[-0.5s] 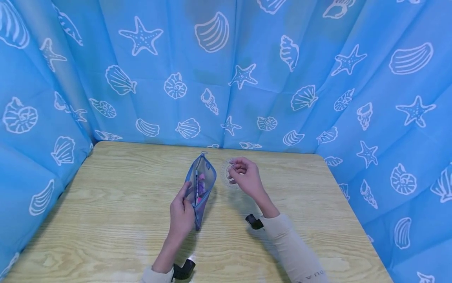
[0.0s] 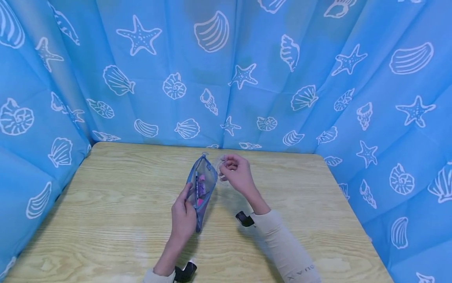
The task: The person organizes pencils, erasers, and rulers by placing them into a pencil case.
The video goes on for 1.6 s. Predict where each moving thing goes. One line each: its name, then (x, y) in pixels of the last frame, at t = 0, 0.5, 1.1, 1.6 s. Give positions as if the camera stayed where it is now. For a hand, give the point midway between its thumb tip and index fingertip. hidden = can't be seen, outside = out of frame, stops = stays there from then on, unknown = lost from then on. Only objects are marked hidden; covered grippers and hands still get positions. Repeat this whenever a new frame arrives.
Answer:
roll of clear tape: (222, 169) (209, 170) (204, 175) hidden
right hand: (224, 162) (213, 165) (210, 168) (210, 169)

